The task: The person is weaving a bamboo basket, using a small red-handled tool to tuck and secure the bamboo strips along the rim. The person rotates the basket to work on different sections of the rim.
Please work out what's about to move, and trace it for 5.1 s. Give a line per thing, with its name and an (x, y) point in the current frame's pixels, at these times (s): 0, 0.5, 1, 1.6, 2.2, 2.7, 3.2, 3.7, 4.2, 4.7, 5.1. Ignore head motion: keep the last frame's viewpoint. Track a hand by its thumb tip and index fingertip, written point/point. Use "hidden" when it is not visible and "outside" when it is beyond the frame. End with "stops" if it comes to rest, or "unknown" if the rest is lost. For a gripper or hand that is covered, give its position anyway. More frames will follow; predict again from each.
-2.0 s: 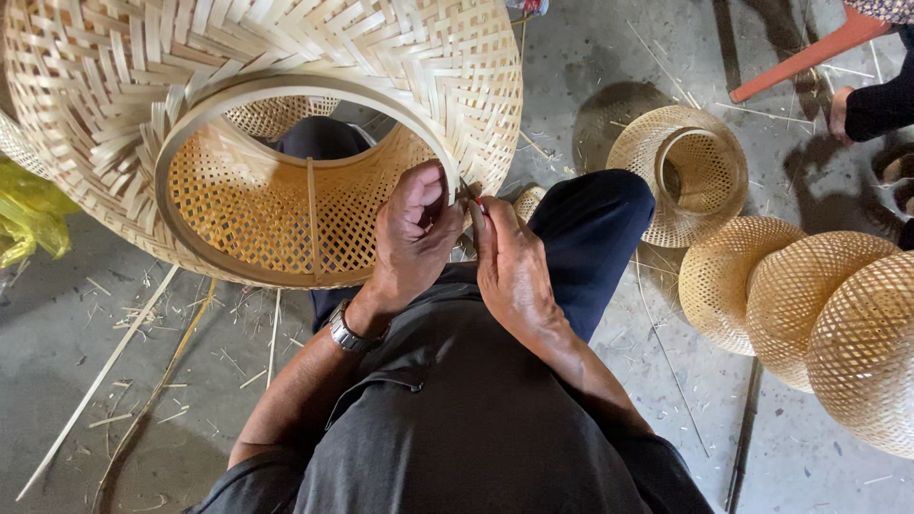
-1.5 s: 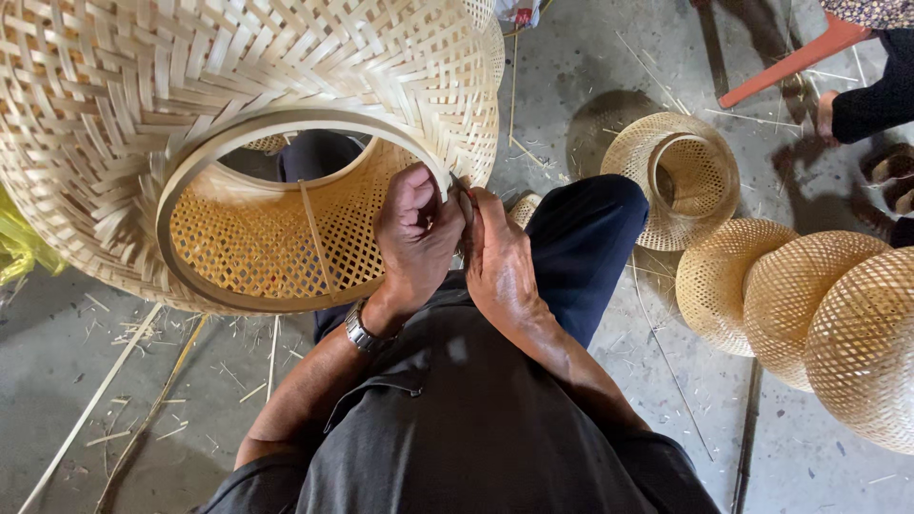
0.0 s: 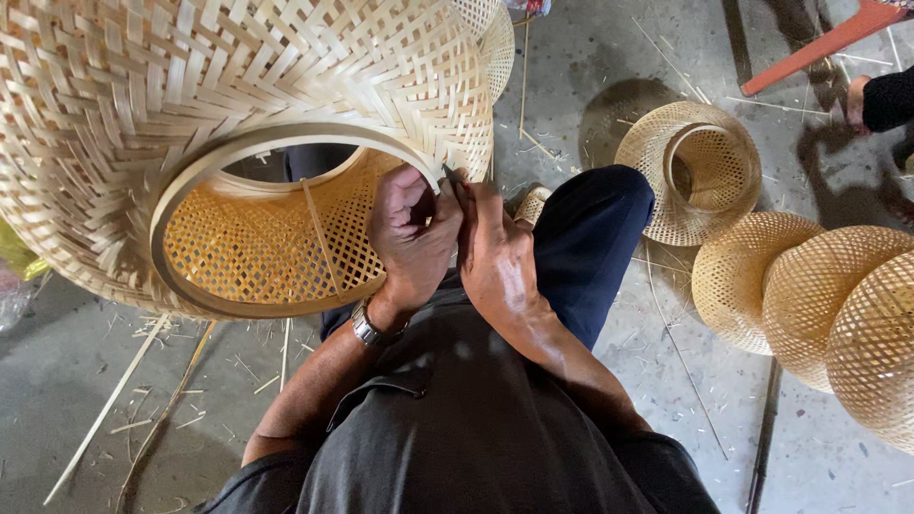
large woven bamboo basket: (251, 146) (255, 137) (255, 135) (258, 137) (256, 132) (248, 128) (278, 119) (298, 121) (304, 124) (312, 123) (311, 121)
red tool with dark tip and metal handle: (460, 186) (465, 182) (466, 179) (472, 177) (461, 181) (458, 186) (474, 201) (546, 193) (548, 196) (532, 229) (519, 215)
left hand: (451, 188)/(428, 166) (453, 184)/(433, 152) (446, 188)/(430, 150) (452, 188)/(438, 151) (443, 191)/(428, 151) (436, 196)/(419, 155) (435, 189)/(418, 163) (425, 197)/(412, 175) (427, 194)/(419, 178) (433, 198)/(428, 179) (447, 194)/(441, 179)
right hand: (466, 214)/(473, 186) (469, 204)/(480, 189) (467, 201)/(478, 180) (469, 200)/(481, 177) (472, 182)/(465, 171) (468, 181)/(455, 183) (484, 208)/(485, 203) (538, 195)/(531, 206) (545, 198)/(531, 208) (523, 232)/(524, 207) (507, 231)/(526, 191)

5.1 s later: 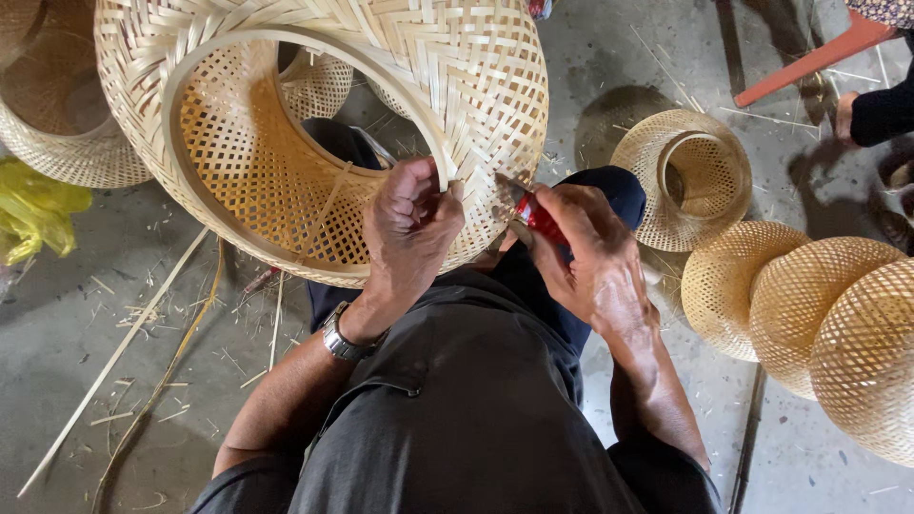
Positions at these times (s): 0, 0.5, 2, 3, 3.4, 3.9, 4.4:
red tool with dark tip and metal handle: (534, 214) (514, 206) (518, 200) (501, 201) stops
left hand: (459, 189)/(454, 174) (451, 193)/(450, 165) (466, 204)/(461, 166) (472, 198)/(466, 141) (463, 201)/(466, 153) (464, 199)/(467, 189) (456, 204)/(459, 194)
right hand: (521, 230)/(542, 189) (513, 226)/(522, 179) (532, 221)/(526, 175) (518, 226)/(511, 186) (516, 229)/(504, 186) (519, 228)/(504, 184) (524, 234)/(506, 193)

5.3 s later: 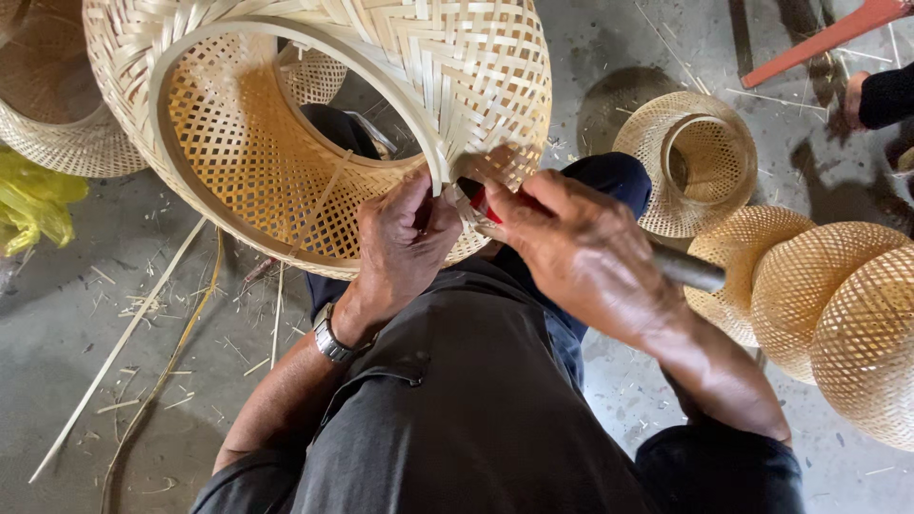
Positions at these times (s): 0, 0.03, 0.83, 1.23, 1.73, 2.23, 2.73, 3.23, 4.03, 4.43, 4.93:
large woven bamboo basket: (317, 103) (316, 103) (318, 104) (307, 99) (285, 99) (286, 98) (290, 99) (297, 97) (299, 95) (303, 93) (333, 91)
red tool with dark tip and metal handle: (486, 204) (486, 204) (498, 191) (479, 190) (453, 199) (461, 195) (500, 213) (533, 222) (497, 198) (481, 191) (482, 190)
left hand: (448, 199)/(453, 164) (447, 199)/(452, 159) (458, 194)/(456, 175) (446, 191)/(450, 166) (416, 177)/(424, 151) (421, 183)/(427, 143) (433, 185)/(441, 150) (450, 171)/(454, 146) (454, 174)/(450, 134) (443, 167)/(445, 138) (442, 171)/(450, 149)
right hand: (508, 230)/(489, 185) (507, 229)/(486, 181) (512, 205)/(498, 188) (515, 215)/(495, 178) (476, 240)/(459, 177) (488, 224)/(460, 167) (496, 230)/(476, 180) (505, 229)/(492, 175) (498, 231)/(483, 177) (488, 219)/(473, 165) (500, 215)/(486, 175)

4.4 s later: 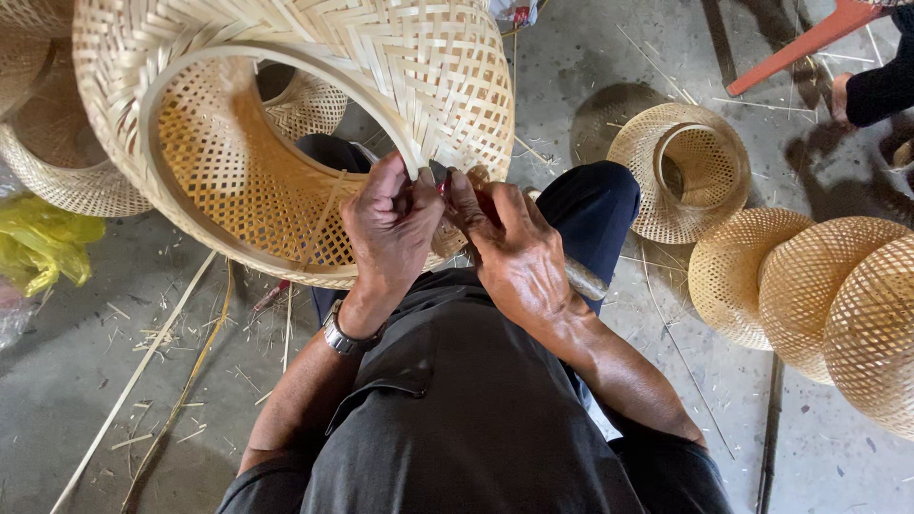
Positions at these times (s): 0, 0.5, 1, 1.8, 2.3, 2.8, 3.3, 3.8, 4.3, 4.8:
large woven bamboo basket: (294, 117) (322, 113) (337, 119) (342, 119) (340, 120) (372, 116) (365, 119) (363, 120) (366, 124) (349, 125)
red tool with dark tip and metal handle: (464, 197) (465, 196) (537, 187) (535, 196) (535, 207) (558, 199) (546, 205) (534, 202) (549, 195) (493, 223)
left hand: (428, 177)/(427, 150) (427, 181)/(432, 160) (422, 164)/(428, 163) (429, 183)/(435, 171) (444, 170)/(440, 153) (451, 181)/(446, 179) (457, 198)/(456, 164) (454, 193)/(446, 185) (445, 209)/(451, 151) (454, 208)/(441, 125)
right hand: (473, 224)/(453, 173) (484, 219)/(467, 181) (522, 179)/(523, 143) (505, 191)/(501, 158) (502, 206)/(501, 168) (503, 209)/(522, 149) (503, 211)/(504, 175) (498, 205)/(495, 182) (498, 204)/(502, 167) (492, 244)/(484, 179)

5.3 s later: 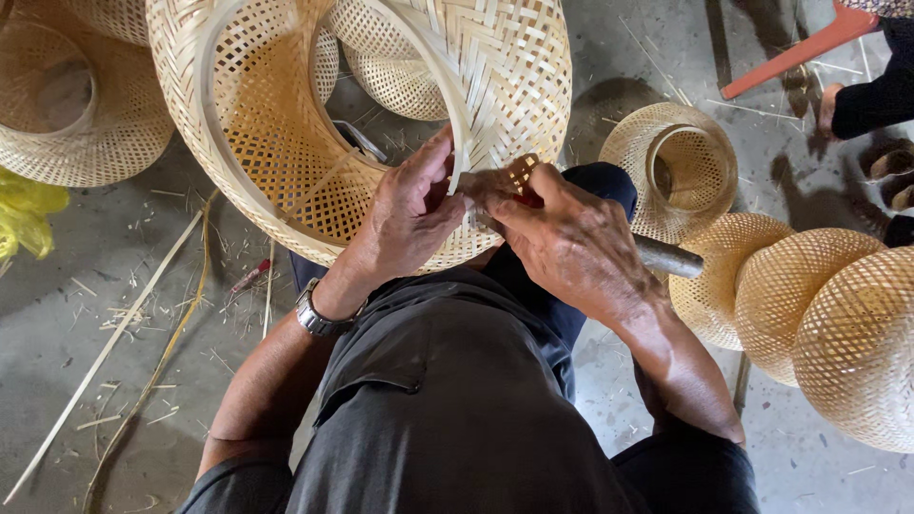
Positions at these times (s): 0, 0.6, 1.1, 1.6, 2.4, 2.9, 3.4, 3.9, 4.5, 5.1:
large woven bamboo basket: (358, 103) (361, 104) (377, 111) (385, 101) (317, 72) (304, 81) (295, 83) (254, 86) (231, 92) (212, 94)
red tool with dark tip and metal handle: (523, 201) (534, 187) (608, 122) (615, 160) (535, 182) (544, 213) (501, 200) (476, 195) (457, 174) (467, 167)
left hand: (467, 197)/(469, 108) (467, 192)/(473, 115) (484, 212)/(488, 139) (433, 82)/(445, 51) (420, 124)/(383, 44) (424, 160)/(344, 58) (437, 167)/(364, 73) (427, 156)/(383, 85) (433, 150)/(407, 89) (396, 144)/(342, 82)
right hand: (502, 226)/(490, 200) (504, 179)/(487, 150) (559, 139)/(587, 75) (556, 180)/(577, 102) (484, 192)/(514, 120) (569, 187)/(529, 178) (494, 208)/(511, 141) (468, 207)/(491, 136) (448, 184)/(466, 117) (463, 170)/(476, 114)

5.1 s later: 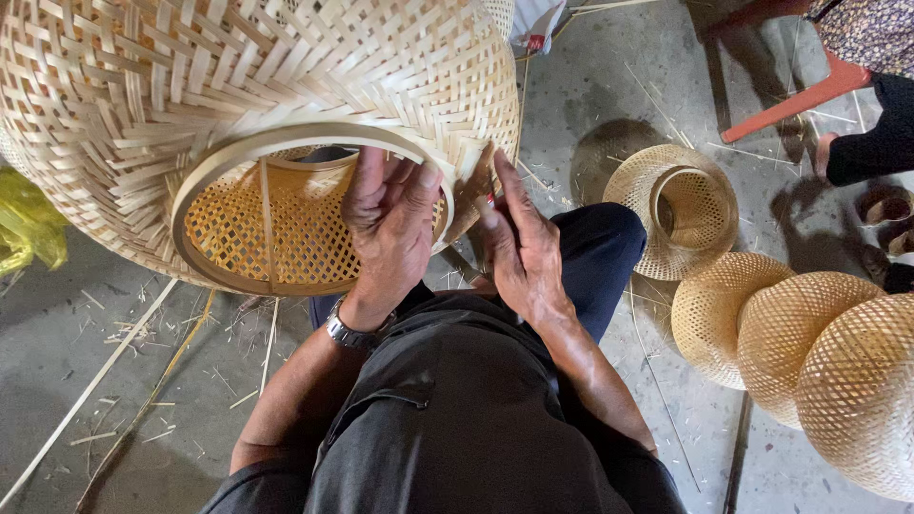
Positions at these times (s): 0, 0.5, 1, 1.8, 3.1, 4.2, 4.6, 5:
large woven bamboo basket: (260, 128) (260, 133) (252, 137) (274, 131) (319, 120) (315, 125) (326, 127) (342, 131)
red tool with dark tip and metal handle: (490, 203) (466, 197) (451, 192) hidden (559, 242) (505, 230) (555, 206) (582, 223)
left hand: (426, 180)/(381, 122) (435, 179)/(398, 121) (432, 176)/(406, 132) (422, 172)/(380, 115) (436, 191)/(360, 101) (414, 179)/(377, 120) (417, 183)/(379, 120) (440, 188)/(357, 106)
right hand: (485, 206)/(502, 155) (458, 207)/(489, 137) (445, 199)/(462, 136) (462, 206)/(468, 170) (530, 239)/(553, 189) (489, 254)/(459, 201) (528, 200)/(516, 165) (546, 209)/(571, 193)

